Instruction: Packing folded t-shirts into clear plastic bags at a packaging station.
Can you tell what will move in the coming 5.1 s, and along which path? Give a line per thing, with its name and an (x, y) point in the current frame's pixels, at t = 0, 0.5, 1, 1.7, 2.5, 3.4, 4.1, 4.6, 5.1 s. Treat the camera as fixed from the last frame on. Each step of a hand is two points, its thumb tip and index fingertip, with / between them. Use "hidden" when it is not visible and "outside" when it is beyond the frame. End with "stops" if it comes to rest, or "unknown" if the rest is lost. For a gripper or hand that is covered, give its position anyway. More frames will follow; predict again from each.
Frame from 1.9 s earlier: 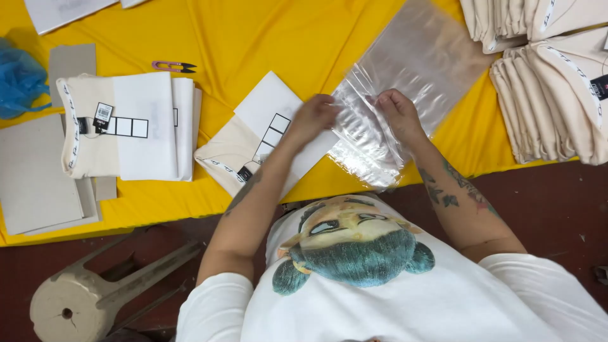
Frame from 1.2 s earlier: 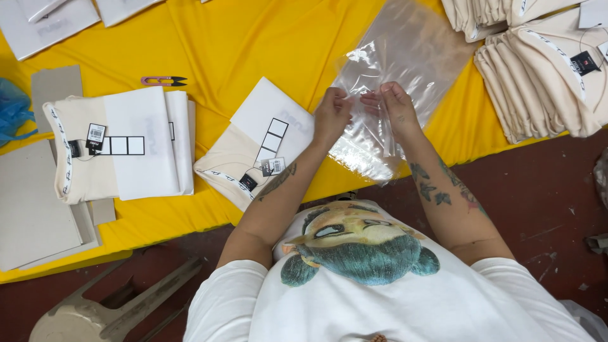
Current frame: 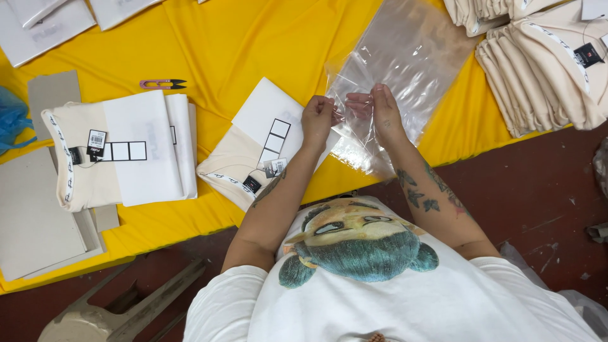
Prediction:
folded cream t-shirt with white paper and tags: (263, 147) (268, 154) (270, 153) (278, 142) (296, 143) (293, 141) stops
clear plastic bag: (375, 100) (340, 64) (334, 65) (298, 46) (286, 29) (278, 45) (284, 93) (284, 95) (290, 119)
left hand: (330, 101)/(334, 104) (287, 94)/(270, 64) (255, 113)/(249, 102) (254, 102)/(248, 84) (318, 99)/(322, 88) (261, 122)/(271, 110) (284, 187)/(281, 186) (299, 144)/(292, 128) (285, 206)/(283, 201)
right hand: (381, 85)/(372, 94) (319, 99)/(312, 89) (295, 86)/(284, 75) (312, 90)/(302, 83) (336, 99)/(348, 84) (331, 105)/(329, 107) (312, 151)/(315, 150) (311, 158)/(315, 158) (298, 161)/(296, 158)

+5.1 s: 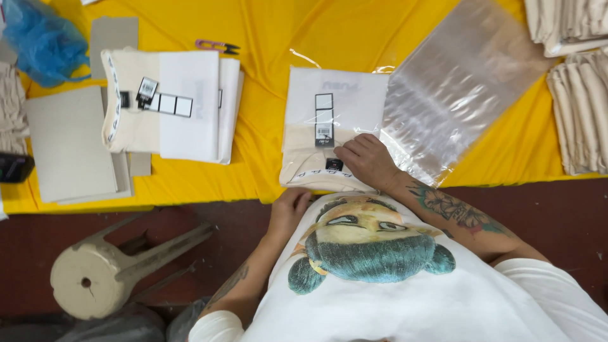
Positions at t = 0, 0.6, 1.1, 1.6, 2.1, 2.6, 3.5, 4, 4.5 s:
folded cream t-shirt with white paper and tags: (334, 128) (339, 113) (316, 90) (320, 20) (315, 51) (344, 84) (345, 87) (353, 86) (337, 62)
clear plastic bag: (337, 109) (343, 103) (321, 90) (330, 26) (316, 72) (340, 98) (341, 99) (348, 99) (334, 86)
left hand: (312, 195)/(311, 190) (334, 147)/(338, 138) (331, 99)/(336, 99) (374, 71)/(371, 34) (335, 124)/(343, 107) (293, 145)/(291, 126) (292, 129)/(295, 114) (294, 147)/(300, 136) (279, 165)/(285, 161)
right hand: (337, 153)/(335, 150) (318, 165)/(320, 163) (298, 181)/(311, 183) (324, 175)/(328, 177) (354, 127)/(357, 128) (336, 146)/(341, 123) (318, 137)/(331, 116) (281, 121)/(271, 117) (337, 128)/(326, 114)

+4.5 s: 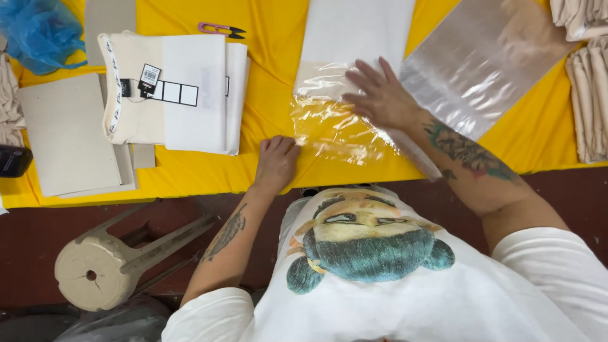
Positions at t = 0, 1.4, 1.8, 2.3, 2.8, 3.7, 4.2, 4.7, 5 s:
folded cream t-shirt with white paper and tags: (353, 43) (346, 44) (352, 43) (361, 31) (361, 46) (378, 73) (370, 77) (366, 74) (363, 70)
clear plastic bag: (350, 68) (342, 66) (348, 66) (359, 53) (363, 63) (371, 91) (366, 86) (364, 77) (361, 71)
left hand: (290, 153)/(297, 150) (302, 191)/(301, 192) (227, 234)/(229, 228) (337, 96)/(346, 83) (385, 95)/(394, 63) (368, 136)/(382, 125) (323, 174)/(329, 150) (309, 133)/(314, 128) (310, 110)/(314, 113)
right hand: (352, 114)/(341, 99) (346, 129)/(335, 106) (394, 120)/(385, 113) (401, 144)/(399, 140) (405, 159)/(405, 156) (393, 145)/(383, 128) (402, 124)/(389, 122) (403, 111)/(391, 112) (404, 101)/(397, 101)

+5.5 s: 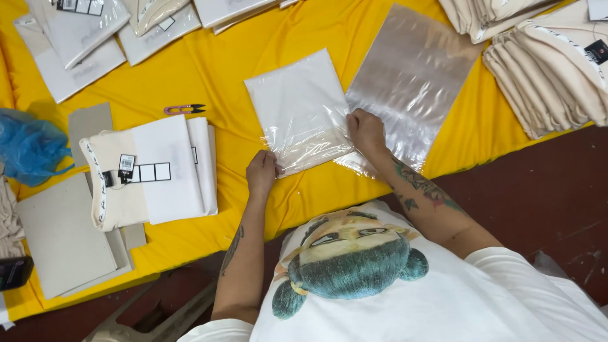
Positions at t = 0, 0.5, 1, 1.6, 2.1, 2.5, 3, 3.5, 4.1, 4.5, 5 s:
folded cream t-shirt with white paper and tags: (299, 112) (303, 112) (292, 125) outside stops
clear plastic bag: (299, 114) (303, 114) (292, 125) outside stops
folded cream t-shirt with white paper and tags: (143, 173) (143, 173) (143, 173) (143, 173) (150, 171) (132, 174) (170, 177) (293, 172) (291, 167) stops
left hand: (269, 155)/(277, 161) (265, 158)/(259, 136) (270, 120)/(274, 104) (124, 42)/(114, 41) (115, 182)/(102, 186) (110, 186)/(96, 188) (144, 210)/(133, 210) (269, 223)/(262, 231) (381, 135)/(372, 129) (374, 110)/(377, 112) (361, 110)/(355, 100)
right hand: (348, 117)/(350, 124) (341, 103)/(353, 110) (315, 93)/(325, 115) (341, 142)/(343, 116) (210, 169)/(210, 167) (178, 182)/(188, 170) (212, 185)/(214, 152) (335, 138)/(337, 126) (394, 102)/(385, 108) (392, 92)/(384, 98) (377, 101)/(367, 100)

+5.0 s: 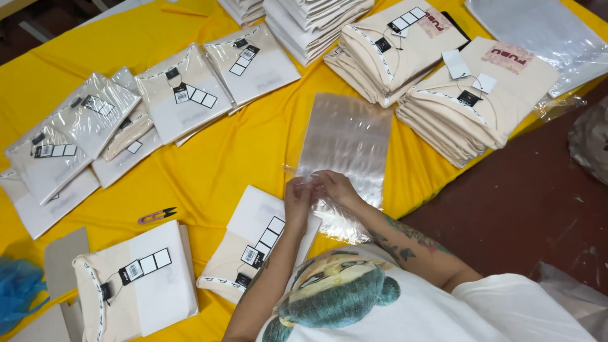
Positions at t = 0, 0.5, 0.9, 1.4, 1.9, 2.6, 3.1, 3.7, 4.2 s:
folded cream t-shirt with white paper and tags: (255, 247) (255, 247) (255, 247) (255, 247) (263, 255) (271, 264) (278, 237) (291, 225) (296, 225)
clear plastic bag: (337, 166) (339, 168) (337, 167) (338, 169) (335, 158) (321, 159) (309, 153) (282, 139) (284, 148)
left hand: (307, 185)/(301, 177) (294, 187)/(298, 187) (311, 184)/(309, 180) (287, 172)/(292, 172) (248, 217)/(238, 216) (267, 219)/(247, 189) (259, 202)/(257, 188) (250, 208)/(246, 200) (275, 211)/(274, 198)
right hand: (319, 174)/(312, 175) (328, 170)/(321, 168) (306, 170)/(301, 178) (323, 134)/(328, 143) (294, 186)/(289, 180) (283, 181)/(274, 172) (304, 192)/(290, 181) (331, 177)/(328, 179) (335, 192)/(331, 190)

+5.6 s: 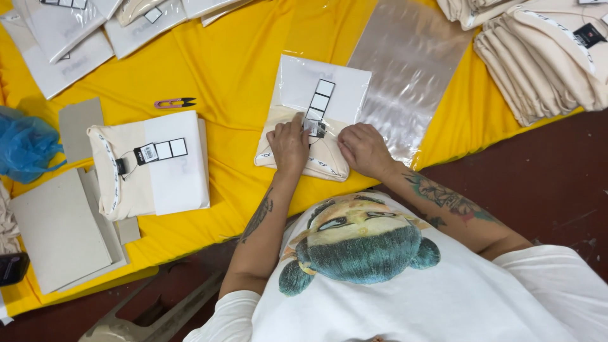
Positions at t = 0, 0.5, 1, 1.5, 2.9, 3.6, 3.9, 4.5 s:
folded cream t-shirt with white paper and tags: (313, 118) (314, 119) (315, 119) (315, 118) (336, 62) (302, 65) (309, 67) (317, 64)
clear plastic bag: (321, 76) (321, 78) (324, 78) (325, 77) (330, 77) (303, 88) (308, 91) (319, 87)
left hand: (306, 132)/(301, 117) (319, 134)/(308, 120) (318, 136)/(307, 122) (322, 126)/(314, 107) (316, 96)/(327, 96) (335, 124)/(338, 103) (327, 124)/(351, 107) (289, 167)/(296, 155)
right hand: (339, 143)/(342, 142) (341, 141)/(343, 141) (341, 142)/(343, 142) (339, 145)/(344, 145) (304, 165)/(298, 163) (346, 133)/(346, 146) (349, 153)/(345, 157) (314, 134)/(302, 108)

